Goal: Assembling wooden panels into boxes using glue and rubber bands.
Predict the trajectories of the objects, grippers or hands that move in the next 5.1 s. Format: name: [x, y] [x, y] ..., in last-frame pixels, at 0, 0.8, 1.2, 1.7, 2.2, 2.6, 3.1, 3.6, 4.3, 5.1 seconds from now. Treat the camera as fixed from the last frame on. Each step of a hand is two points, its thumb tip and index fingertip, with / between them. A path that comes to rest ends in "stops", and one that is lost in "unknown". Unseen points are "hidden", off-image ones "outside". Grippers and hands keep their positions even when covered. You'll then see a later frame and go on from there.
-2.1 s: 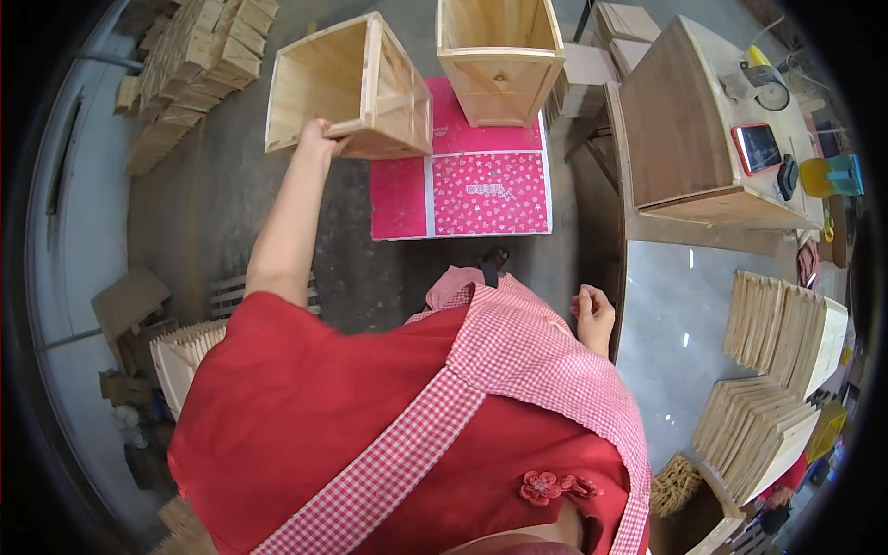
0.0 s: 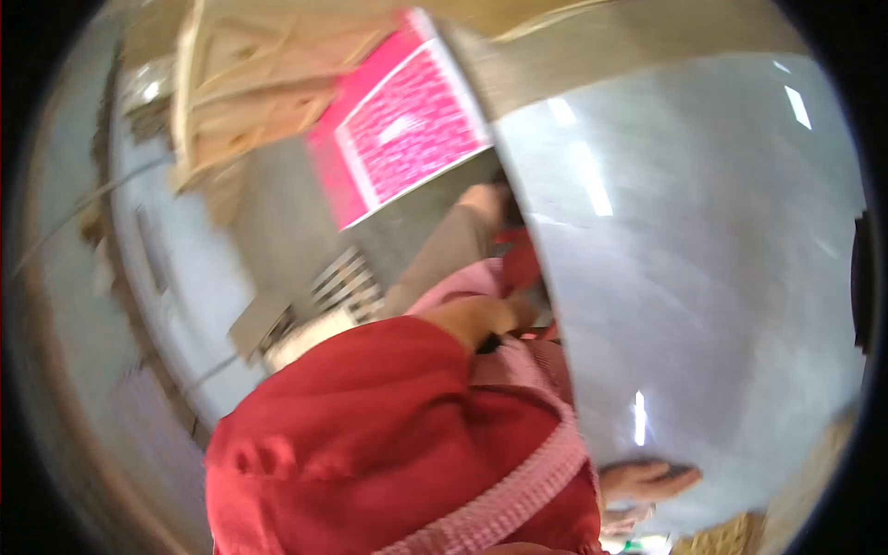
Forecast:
pale framed wooden panel: hidden hidden hidden hidden [642, 485] [666, 324] [575, 304] [587, 444] [650, 345] [514, 329]
knotty framed wooden panel: hidden hidden hidden hidden hidden hidden [602, 428] [602, 428] [602, 428] [636, 353]
left hand: [516, 364]/[513, 355] [546, 262]/[551, 250] [517, 289]/[527, 277] unknown

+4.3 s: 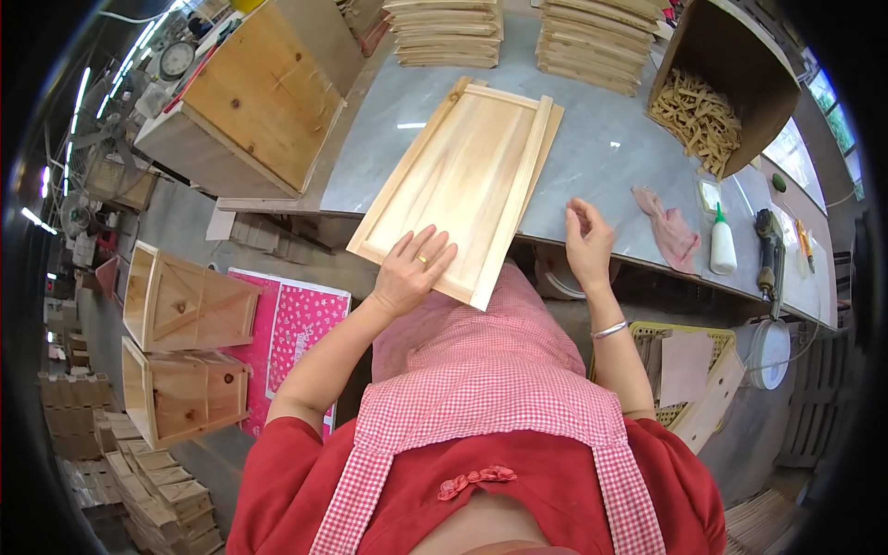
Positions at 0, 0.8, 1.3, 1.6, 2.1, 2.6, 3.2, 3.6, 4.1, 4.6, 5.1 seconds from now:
pale framed wooden panel: [458, 187] [460, 320] [541, 185] [518, 213] stops
knotty framed wooden panel: [544, 153] [465, 198] [465, 177] [461, 186] [462, 186] [464, 170] [491, 216] stops
cross-braced wooden panel: hidden hidden hidden hidden hidden hidden outside outside outside outside [428, 201]
knotty cross-braced wooden panel: hidden hidden hidden hidden hidden hidden hidden hidden outside [442, 27] [474, 237]
left hand: [437, 276]/[452, 245] [398, 250]/[409, 248] [396, 220]/[410, 226] [380, 230]/[389, 235] [387, 226]/[393, 230] [374, 223]/[370, 225] outside outside outside [333, 48]/[338, 42] [357, 279]/[361, 264]
right hand: [573, 212]/[575, 201] [571, 150]/[573, 140] [514, 101]/[523, 101] [508, 110]/[518, 108] [508, 109]/[520, 105] [511, 111]/[521, 100] [511, 117]/[523, 105] [510, 119]/[523, 106] [513, 116]/[525, 104] [517, 112]/[526, 104] [537, 84]/[537, 77]

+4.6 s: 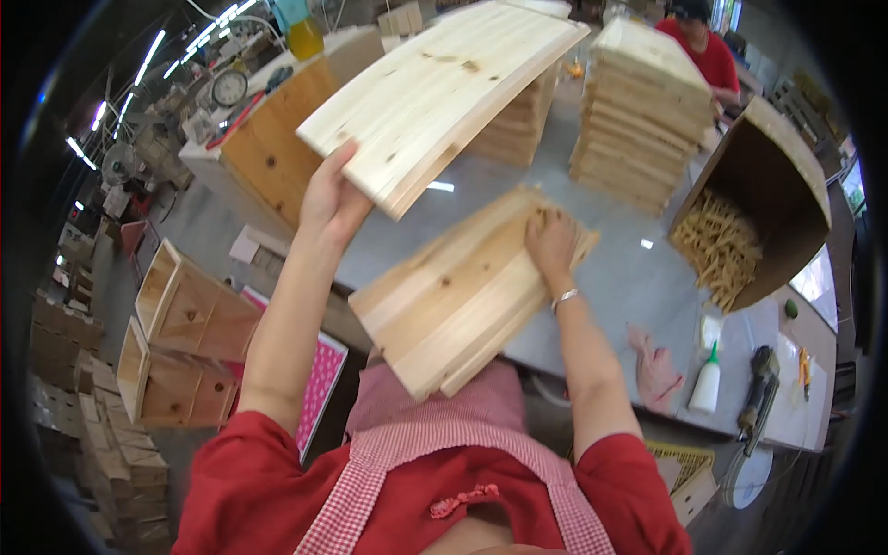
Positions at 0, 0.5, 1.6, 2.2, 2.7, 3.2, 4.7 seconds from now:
cross-braced wooden panel: [444, 90] [426, 300] [386, 271] [417, 309] [395, 285] [476, 343] [458, 311]
knotty cross-braced wooden panel: [465, 139] [452, 354] [432, 317] [439, 368] [381, 280] [408, 313] [408, 287]
left hand: [356, 145]/[367, 131] [345, 360]/[355, 342] [302, 353]/[296, 335] [346, 370]/[360, 355] [334, 336]/[328, 315] [326, 339]/[341, 324] [331, 330]/[343, 319]
right hand: [534, 222]/[545, 213] [557, 199]/[560, 190] [511, 178]/[502, 165] [574, 296]/[578, 280] [566, 306]/[570, 292] [578, 272]/[580, 262] [504, 213]/[537, 207]

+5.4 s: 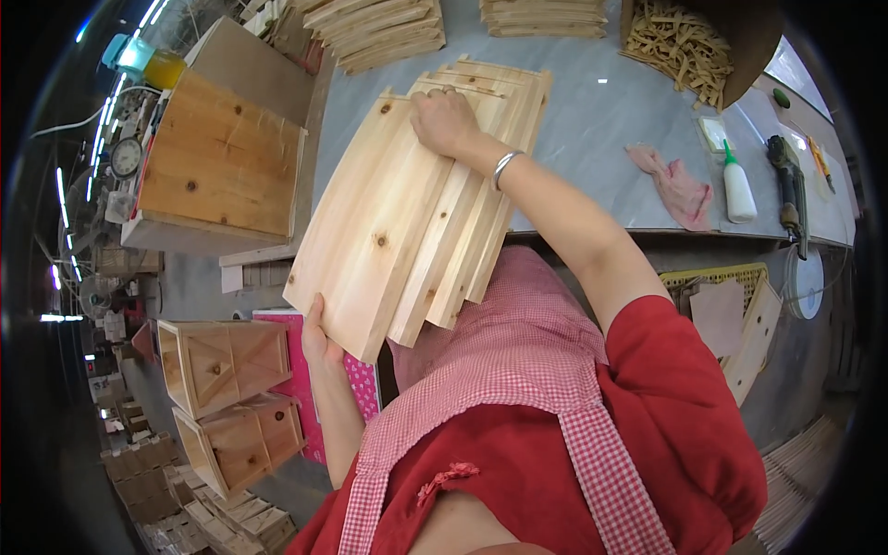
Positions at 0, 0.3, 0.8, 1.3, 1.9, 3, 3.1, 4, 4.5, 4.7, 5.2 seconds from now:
cross-braced wooden panel: [438, 229] [441, 223] [451, 223] [455, 227] [465, 212] stops
knotty cross-braced wooden panel: [372, 222] [372, 224] [381, 225] [388, 229] [405, 227] stops
white glue bottle with green nozzle: [738, 190] [738, 190] [738, 190] [738, 190] [735, 179] [506, 52] [510, 53] [511, 63] [490, 66] [466, 70] [496, 78]
left hand: [319, 296]/[326, 287] [321, 293]/[328, 284] [330, 298]/[333, 289] [333, 299]/[336, 292] [354, 209]/[337, 186] [430, 141]/[416, 120] [430, 140]/[416, 120] [432, 140]/[419, 119] [434, 140]/[420, 119] [434, 139]/[420, 118] [432, 138]/[406, 117]
right hand: [416, 118]/[421, 107] [424, 113]/[443, 86] [429, 114]/[445, 95] [439, 113]/[458, 99] [727, 173]/[753, 171] [500, 50]/[528, 37] [504, 50]/[530, 37] [501, 58]/[531, 47] [484, 58]/[512, 56] [456, 66]/[487, 53] [491, 67]/[518, 71]

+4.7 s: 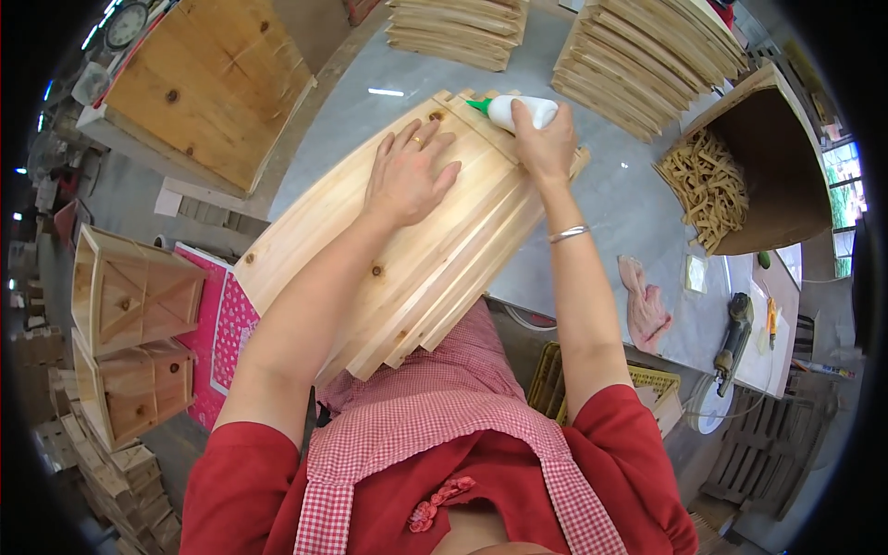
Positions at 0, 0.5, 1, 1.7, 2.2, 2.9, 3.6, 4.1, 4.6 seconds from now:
white glue bottle with green nozzle: [519, 112] [545, 139] [539, 151] [581, 212] [524, 272] [399, 376] [596, 203] [545, 267] [436, 385]
left hand: [453, 165]/[448, 136] [451, 162]/[434, 126] [451, 162]/[432, 125] [412, 201]/[411, 163] [414, 196]/[410, 158] [424, 199]/[419, 160] [409, 203]/[410, 165] [408, 194]/[410, 157] [416, 201]/[410, 161]
right hand: [514, 104]/[547, 106] [552, 130]/[568, 142] [538, 148]/[571, 139] [587, 208]/[596, 216] [531, 269]/[549, 265] [397, 386]/[419, 350] [603, 200]/[606, 208] [551, 265]/[563, 264] [439, 391]/[463, 361]

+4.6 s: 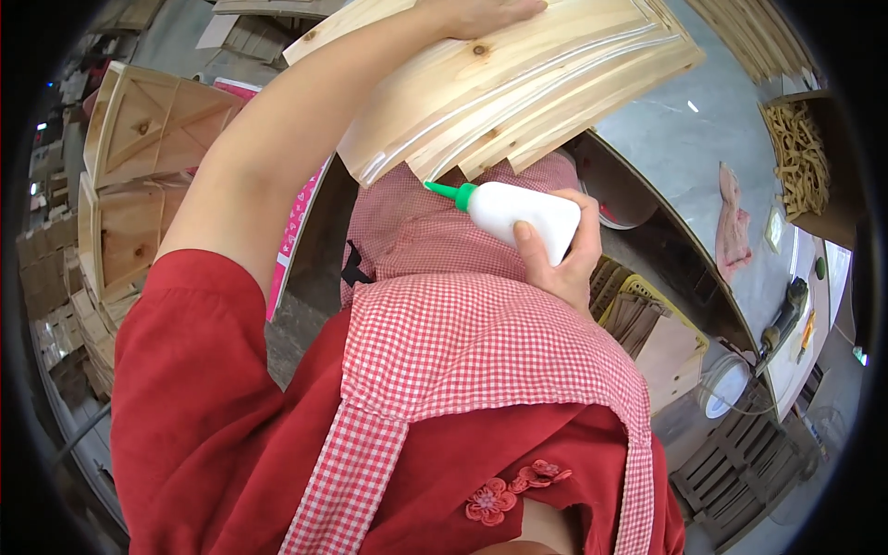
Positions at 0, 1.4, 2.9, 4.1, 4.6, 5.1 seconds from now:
pale framed wooden panel: [597, 107] [597, 107] [593, 98] [604, 88] [602, 91] [596, 100]
knotty framed wooden panel: [562, 101] [562, 101] [553, 91] [549, 80] [549, 83] [549, 94]
cross-braced wooden panel: [527, 90] [527, 90] [513, 86] [506, 68] [507, 70] [512, 81]
knotty cross-braced wooden panel: [469, 50] [469, 50] [443, 43] [447, 20] [449, 25] [460, 34]
white glue bottle with green nozzle: [519, 218] [658, 153] [743, 119] [639, 199] [621, 206] [614, 222]
left hand: [538, 10]/outside [533, 8]/outside [391, 131]/[422, 126] [394, 94]/[445, 89] [396, 99]/[448, 94] [432, 103]/[468, 102]
right hand: [523, 224]/[559, 196] [664, 152]/[676, 159] [755, 119]/[747, 135] [640, 204]/[674, 193] [615, 217]/[654, 198] [615, 230]/[646, 215]

